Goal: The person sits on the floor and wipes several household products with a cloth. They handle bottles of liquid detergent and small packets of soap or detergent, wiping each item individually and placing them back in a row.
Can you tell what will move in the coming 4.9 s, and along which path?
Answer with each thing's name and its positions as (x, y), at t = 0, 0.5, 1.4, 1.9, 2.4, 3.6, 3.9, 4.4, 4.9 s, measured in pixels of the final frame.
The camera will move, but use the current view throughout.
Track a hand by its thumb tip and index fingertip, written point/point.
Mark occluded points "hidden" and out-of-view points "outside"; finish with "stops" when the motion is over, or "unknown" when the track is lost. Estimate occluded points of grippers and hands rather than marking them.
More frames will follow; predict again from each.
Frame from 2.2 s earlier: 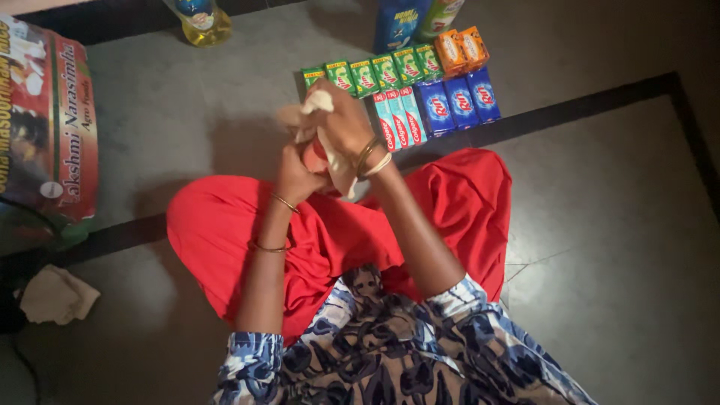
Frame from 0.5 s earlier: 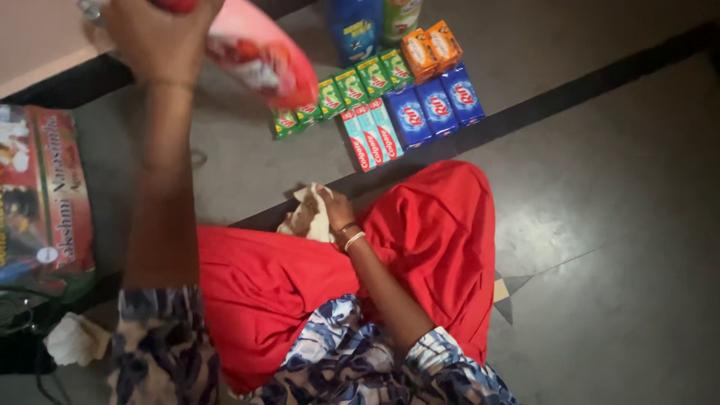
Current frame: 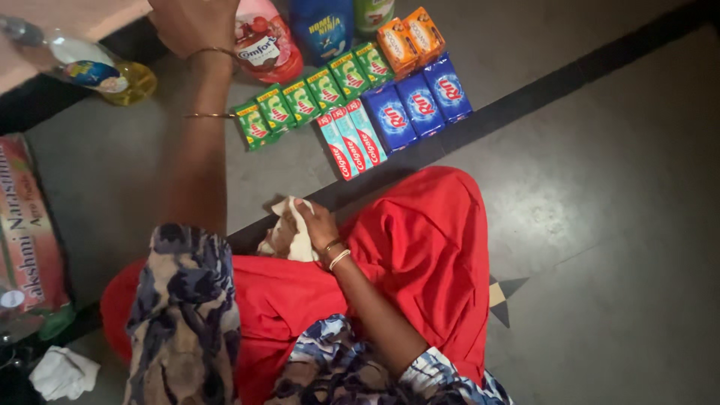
cream wiping cloth: (288, 232) (289, 228) (291, 232) (292, 232) (295, 231) (311, 193) (244, 213) (285, 206) (299, 204)
pink Comfort bottle: (262, 43) (264, 56) (267, 77) stops
clear bottle of yellow dish liquid: (88, 68) (88, 68) (111, 75) (127, 118) (145, 168) (240, 228) (228, 230) (239, 232) (243, 227)
right hand: (299, 201)/(295, 207) (299, 199)/(293, 206) (300, 203)/(296, 205) (300, 202)/(297, 203) (304, 203)/(304, 201) (274, 198)/(272, 180) (212, 248)/(206, 216) (252, 220)/(248, 195) (276, 213)/(270, 196)

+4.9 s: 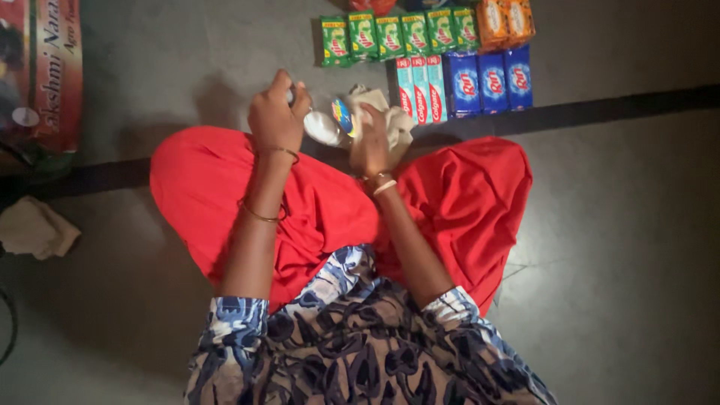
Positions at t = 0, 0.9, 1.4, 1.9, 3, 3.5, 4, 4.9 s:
cream wiping cloth: (382, 121) (356, 107) (375, 119) (366, 114) (381, 119) (373, 119) (380, 156) (360, 147)
clear bottle of yellow dish liquid: (330, 119) (335, 120) (339, 120) (316, 122) (328, 123) (322, 118) (354, 132) (317, 130)
left hand: (304, 87)/(291, 88) (292, 86)/(287, 94) (316, 94)/(305, 95) (305, 89)/(293, 104) (291, 82)/(284, 101) (295, 88)/(285, 104) (308, 96)/(298, 107) (292, 89)/(284, 81)
right hand: (359, 120)/(357, 103) (298, 144)/(310, 104) (354, 151)/(366, 107) (321, 129)/(326, 102) (363, 128)/(363, 110) (344, 133)/(346, 107) (419, 134)/(399, 115) (340, 175)/(361, 133)

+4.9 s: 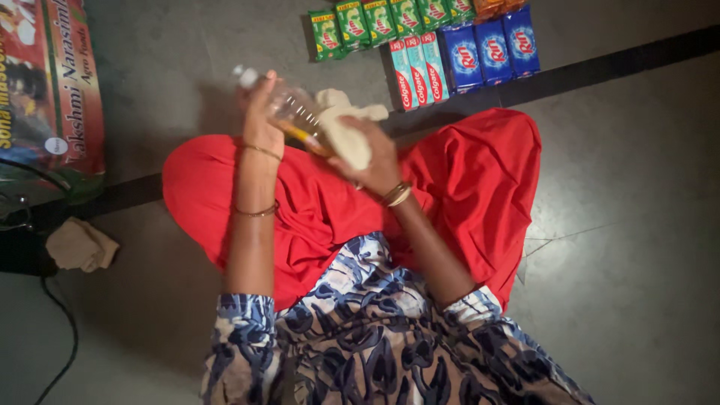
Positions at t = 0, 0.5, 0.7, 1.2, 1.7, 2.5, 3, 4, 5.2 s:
cream wiping cloth: (347, 129) (362, 153) (369, 142) (408, 88) (369, 80) (382, 128) (414, 107) (365, 112) (370, 138)
clear bottle of yellow dish liquid: (302, 117) (320, 132) (329, 103) (355, 113) (352, 128) (328, 124) (295, 79) outside outside
left hand: (270, 78)/(263, 71) (285, 99)/(288, 57) (339, 111)/(312, 65) (358, 140)/(346, 85) (360, 152)/(352, 99) (350, 137)/(358, 102) (321, 95)/(287, 62) outside (319, 95)/(307, 57)
right hand: (330, 160)/(346, 115) (345, 179)/(338, 122) (339, 152)/(363, 109) (394, 107)/(410, 80) (368, 82)/(392, 56) (399, 71)/(388, 87) (417, 120)/(435, 103) (326, 151)/(327, 125) (358, 174)/(351, 152)

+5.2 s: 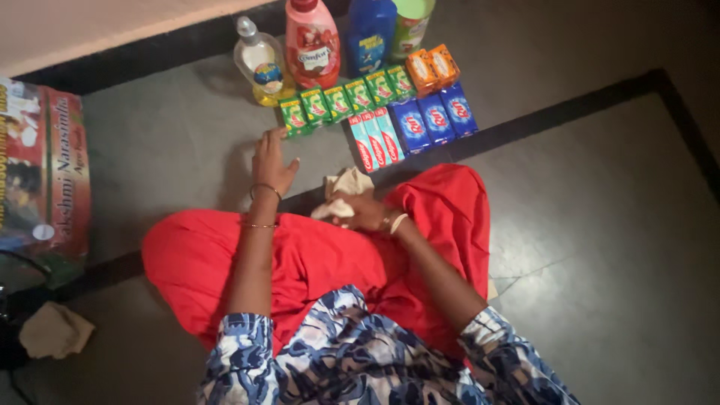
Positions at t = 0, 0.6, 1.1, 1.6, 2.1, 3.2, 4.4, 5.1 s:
cream wiping cloth: (344, 191) (340, 199) (343, 199) (334, 201) (324, 171) (349, 197) (323, 221) (314, 226)
green Vim soap packet: (294, 115) (294, 115) (290, 115) (283, 119) hidden (321, 192) (227, 147) (217, 140)
green Vim soap packet: hidden hidden hidden hidden (287, 122) (287, 122) (287, 122) (273, 110)
left hand: (296, 159)/(284, 130) (293, 145)/(279, 126) (302, 128)/(279, 115) (281, 131)/(277, 130) (316, 191)/(315, 184) (321, 196)/(322, 186) (233, 135)/(214, 136) (287, 127)/(282, 107)
right hand: (337, 224)/(328, 205) (334, 233)/(327, 210) (333, 240)/(326, 213) (333, 229)/(326, 203) (337, 179)/(335, 158) (370, 161)/(347, 157) (314, 217)/(320, 202) (307, 220)/(312, 202)

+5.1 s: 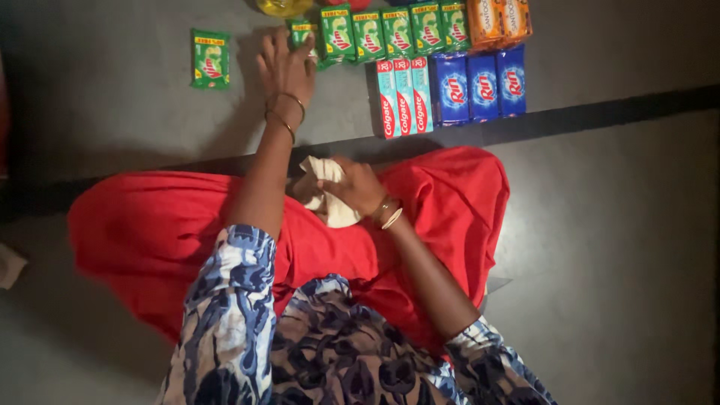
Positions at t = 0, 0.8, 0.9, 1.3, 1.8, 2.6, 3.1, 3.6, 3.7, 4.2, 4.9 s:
cream wiping cloth: (326, 191) (357, 144) (347, 140) (368, 163) (369, 155) (378, 151) (335, 164) (341, 162) stops
green Vim soap packet: (303, 40) (334, 122) (342, 132) (372, 171) (342, 156) (349, 152) (316, 131) (211, 40) (212, 42) (221, 38) (224, 44)
left hand: (311, 62)/(310, 35) (325, 120)/(335, 110) (339, 144)/(351, 131) (365, 171)/(377, 151) (342, 148)/(340, 121) (335, 133)/(341, 113) (303, 114)/(309, 110) (201, 13)/(187, 18) (202, 13)/(189, 15) (230, 40)/(210, 34) (280, 22)/(238, 14)
right hand: (320, 184)/(327, 163) (369, 135)/(373, 110) (353, 148)/(356, 120) (386, 127)/(375, 132) (380, 144)/(383, 125) (383, 130)/(385, 117) (337, 172)/(330, 163) (357, 150)/(358, 138) (355, 150)/(356, 138) (349, 146)/(348, 136) (351, 149)/(349, 137)

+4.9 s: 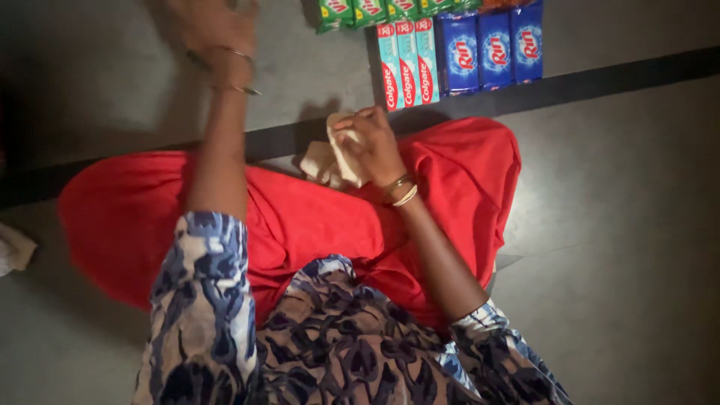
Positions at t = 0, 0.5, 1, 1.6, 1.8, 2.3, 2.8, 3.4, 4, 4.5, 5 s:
cream wiping cloth: (334, 153) (335, 152) (323, 141) (367, 152) (337, 133) (325, 159) (331, 145) (331, 140) (330, 142) (333, 141) (343, 126)
green Vim soap packet: (335, 11) (310, 3) (340, 106) (355, 133) (323, 120) (257, 98) (199, 20) (197, 14) (203, 9) (203, 24) (203, 24)
green Vim soap packet: hidden (330, 12) (330, 12) (330, 12) (330, 12) (330, 12) (330, 12) (330, 12) (330, 12) (323, 1) (307, 74)
left hand: outside (315, 11)/(304, 6) (327, 131)/(331, 109) (344, 145)/(346, 119) (308, 110)/(332, 106) (247, 82)/(256, 76) (215, 28)/(171, 6) (209, 22)/outside (226, 8)/outside (333, 2)/outside (296, 69)/(310, 58)
right hand: (340, 137)/(338, 125) (341, 140)/(338, 127) (329, 133)/(323, 115) (393, 102)/(389, 95) (342, 131)/(341, 106) (337, 150)/(324, 134) (349, 140)/(335, 122) (345, 134)/(335, 114) (343, 135)/(333, 117) (342, 137)/(337, 115) (355, 114)/(354, 87)

